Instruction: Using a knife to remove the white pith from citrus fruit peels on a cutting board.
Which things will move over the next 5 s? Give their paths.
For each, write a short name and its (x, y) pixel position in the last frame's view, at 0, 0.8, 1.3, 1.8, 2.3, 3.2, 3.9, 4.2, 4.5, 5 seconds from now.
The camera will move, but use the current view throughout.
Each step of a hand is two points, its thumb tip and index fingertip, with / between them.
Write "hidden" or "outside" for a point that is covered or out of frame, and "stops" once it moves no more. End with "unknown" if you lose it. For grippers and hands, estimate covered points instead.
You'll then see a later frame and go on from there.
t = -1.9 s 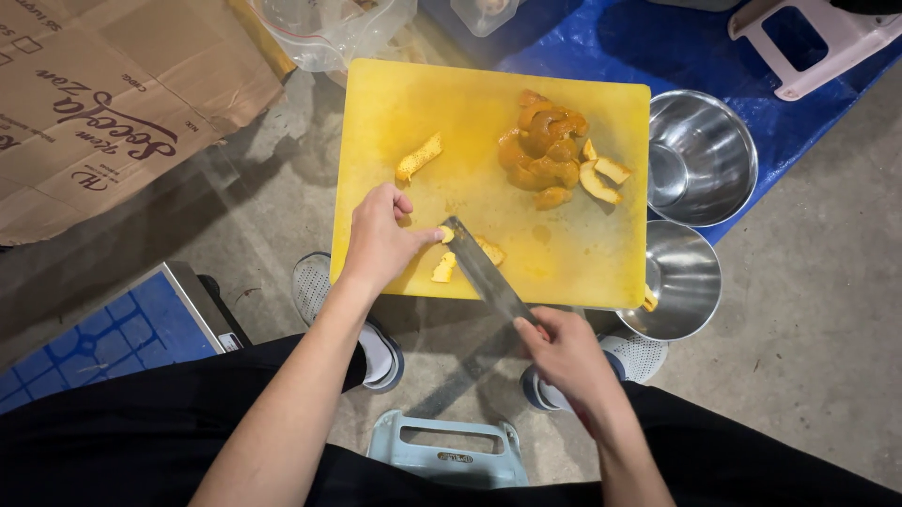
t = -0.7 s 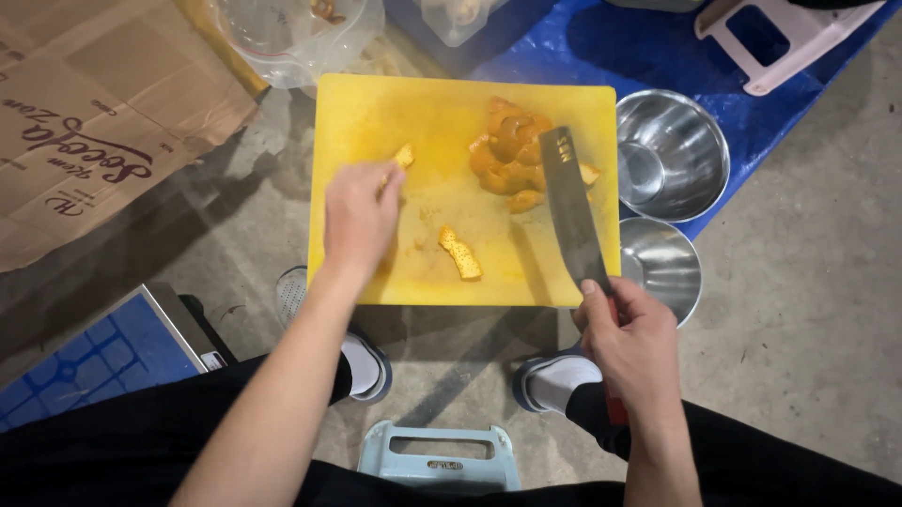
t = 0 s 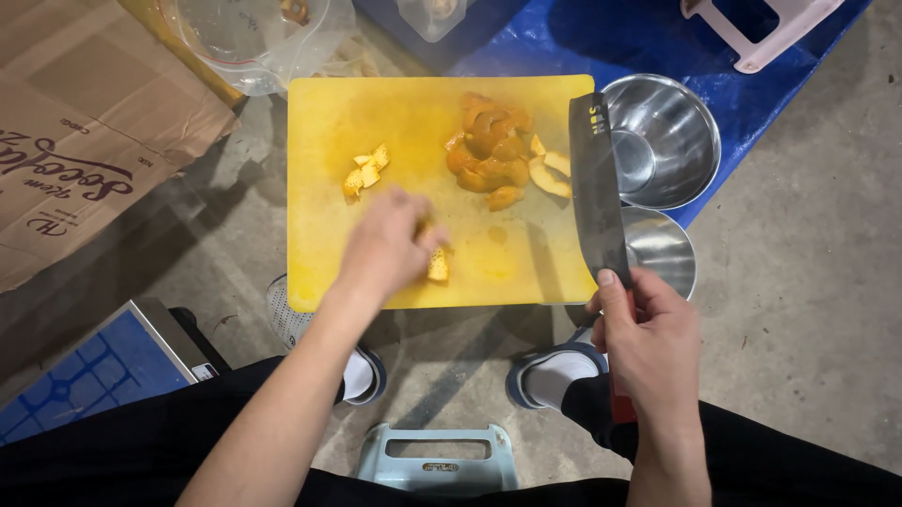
red-handled knife: (607, 256) (620, 252) (717, 239) (742, 223) (701, 234) (505, 307) (483, 321) stops
speckled citrus peel strip: (438, 262) (438, 262) (438, 262) (363, 175) (348, 157) stops
pale pith scraps: (366, 172) (369, 166) (625, 282) stops
short citrus peel strip: (503, 197) (503, 197) (503, 197) (503, 197) (507, 191) (441, 242) (446, 237) stops
left hand: (437, 232)/(427, 216) (376, 167)/(379, 160) (579, 242)/(574, 210) (378, 196)/(386, 184) (520, 212)/(512, 199) (441, 248)/(441, 230) (449, 241)/(449, 246) (448, 240)/(454, 232) stops
right hand: (604, 274)/(594, 310) (617, 270)/(606, 309) (704, 272)/(679, 296) (722, 270)/(700, 285) (690, 267)/(665, 294) (505, 317)/(493, 329) (481, 322)/(475, 342) stops

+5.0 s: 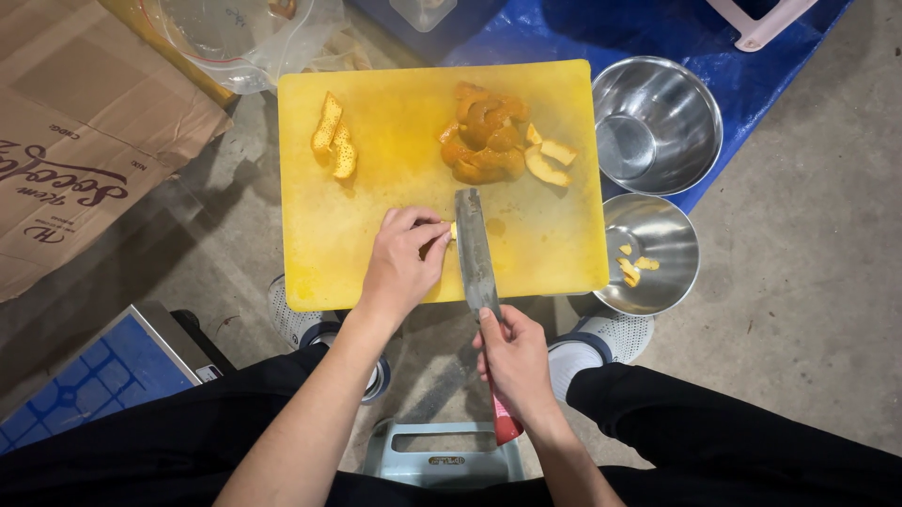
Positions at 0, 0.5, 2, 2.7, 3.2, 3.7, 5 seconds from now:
red-handled knife: (485, 310) (480, 302) (468, 319) (466, 321) (463, 315) (459, 320) (451, 320)
short citrus peel strip: (448, 231) (446, 231) (430, 236) (425, 234) stops
left hand: (448, 234)/(452, 228) (447, 234)/(449, 229) (419, 230)/(425, 235) (418, 230)/(424, 236) (416, 230)/(422, 240) (420, 230)/(423, 236) (410, 233)/(416, 235)
right hand: (483, 309)/(482, 338) (476, 307)/(462, 320) (464, 314)/(468, 337) (462, 317)/(465, 339) (458, 310)/(459, 331) (454, 314)/(457, 337) (446, 315)/(453, 337)

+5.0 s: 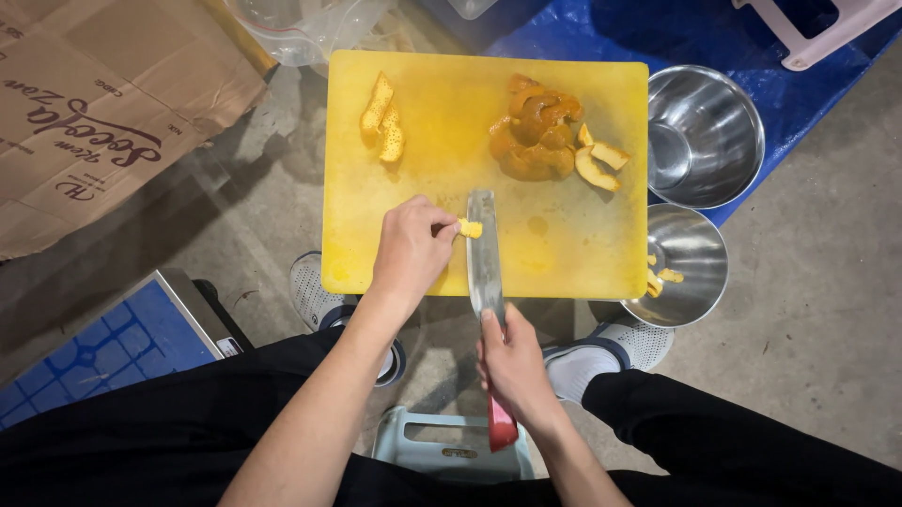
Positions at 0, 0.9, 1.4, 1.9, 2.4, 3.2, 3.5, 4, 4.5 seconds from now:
red-handled knife: (489, 314) (487, 315) (488, 312) (516, 309) (531, 312) (733, 266) (860, 274) (848, 268) (852, 267)
short citrus peel strip: (467, 228) (471, 227) (476, 228) (482, 228) (399, 178) stops
left hand: (453, 223)/(458, 226) (447, 232)/(456, 224) (447, 231)/(455, 224) (446, 238)/(410, 218) (461, 248)/(468, 239) (599, 238)/(601, 227) (538, 221)/(535, 191) (458, 163)/(469, 155) (581, 211)/(592, 211)
right hand: (484, 308)/(490, 332) (482, 312)/(476, 332) (484, 309)/(488, 333) (516, 319)/(523, 327) (536, 324)/(543, 335) (724, 286)/(711, 318) (837, 295)/(815, 316) (823, 294)/(797, 323) (821, 294)/(799, 328)

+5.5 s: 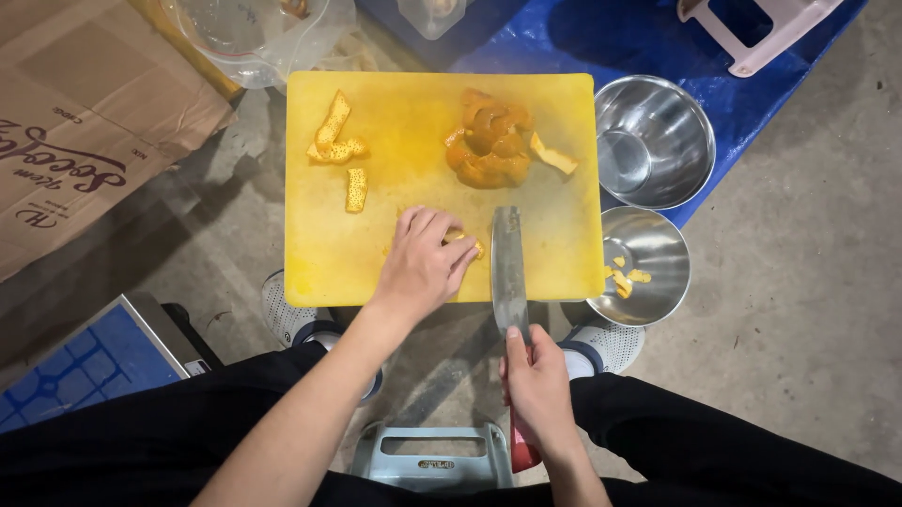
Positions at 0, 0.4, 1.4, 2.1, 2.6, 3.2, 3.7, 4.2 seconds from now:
red-handled knife: (514, 334) (504, 332) (502, 329) (497, 326) (493, 323) (482, 323) (475, 329) (471, 319)
long citrus peel strip: (462, 244) (460, 242) (459, 244) (459, 247) (457, 247) (452, 248) (449, 249) (444, 247)
left hand: (475, 247)/(468, 249) (464, 245)/(464, 243) (465, 251)/(462, 251) (466, 251)/(464, 251) (453, 251)/(457, 247) (450, 249)/(453, 247) (445, 248)/(447, 246) (431, 243)/(430, 239)
right hand: (511, 328)/(523, 360) (501, 328)/(507, 357) (499, 327)/(502, 353) (493, 321)/(498, 347) (487, 320)/(494, 345) (477, 317)/(486, 344) (471, 326)/(462, 350) (467, 317)/(459, 340)

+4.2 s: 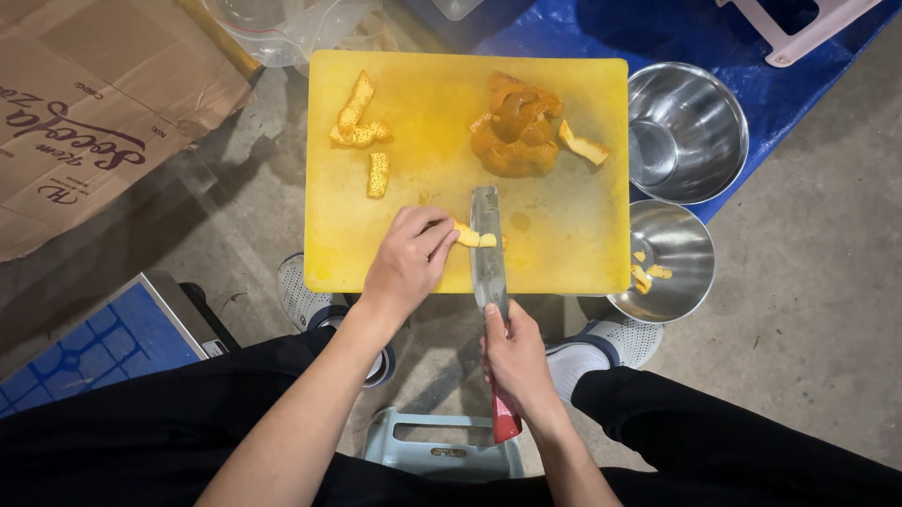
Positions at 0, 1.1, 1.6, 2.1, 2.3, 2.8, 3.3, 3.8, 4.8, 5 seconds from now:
red-handled knife: (493, 310) (482, 317) (479, 314) (473, 312) (472, 305) (470, 307) (508, 321) (523, 323) (877, 308) (859, 310)
long citrus peel strip: (468, 235) (472, 238) (472, 237) (469, 237) (469, 237) (474, 240) (477, 244) (380, 196) stops
long pith slice: hidden (472, 238) (472, 237) (465, 235) (465, 236) (460, 235) (456, 238) (449, 228) (690, 271) (653, 272)
left hand: (456, 230)/(454, 226) (455, 231)/(454, 228) (452, 233)/(453, 228) (450, 233)/(448, 228) (447, 233)/(448, 229) (442, 233)/(447, 230) (434, 237)/(396, 204) (428, 226)/(432, 230) (692, 293)/(691, 265) (590, 281)/(620, 257)
right hand: (489, 308)/(481, 331) (477, 312)/(468, 334) (474, 309)/(465, 334) (469, 309)/(460, 333) (466, 301)/(458, 325) (466, 303)/(461, 328) (504, 322)/(510, 343) (526, 335)/(553, 362) (845, 324)/(810, 351) (838, 324)/(806, 354)

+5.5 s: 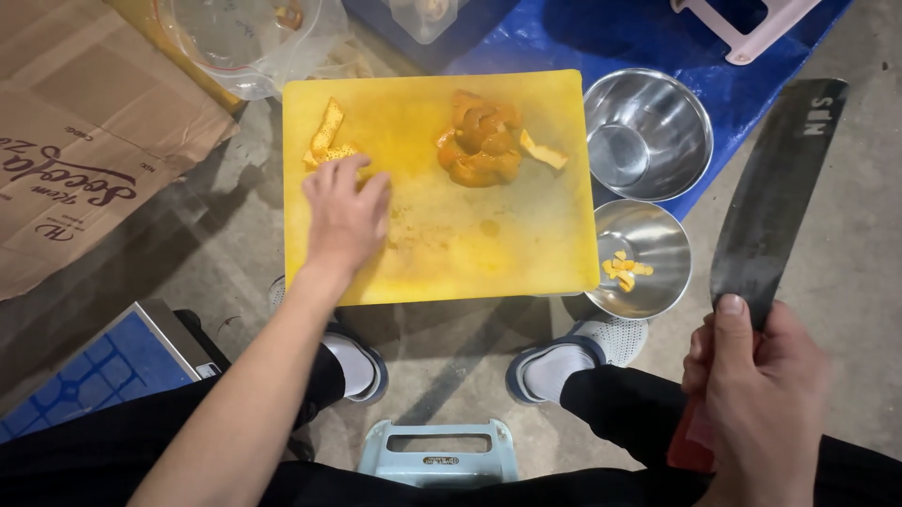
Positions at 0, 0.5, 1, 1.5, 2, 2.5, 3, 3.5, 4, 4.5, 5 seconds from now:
red-handled knife: (747, 279) (729, 272) (633, 284) (500, 319) (495, 319) (498, 314) (506, 311) (500, 298) (546, 281) (671, 250) (697, 253)
curved citrus peel strip: hidden (454, 142) (464, 206) (441, 244) (452, 246) (458, 247) (457, 247) (448, 249) (441, 249) stops
left hand: (381, 195)/(386, 191) (473, 175)/(493, 168) (459, 215)/(462, 216) (432, 242)/(427, 248) (437, 253)/(447, 248) (455, 253)/(456, 253) (455, 253)/(462, 251) (451, 256)/(448, 252) (469, 240)/(465, 229) (509, 247)/(521, 252) (547, 299)/(561, 287)
right hand: (732, 296)/(711, 328) (711, 294)/(694, 327) (627, 297)/(627, 340) (496, 316)/(503, 346) (490, 316)/(482, 347) (494, 313)/(487, 336) (503, 320)/(509, 337) (499, 307)/(501, 319) (539, 297)/(542, 326) (640, 278)/(624, 296) (654, 286)/(648, 301)

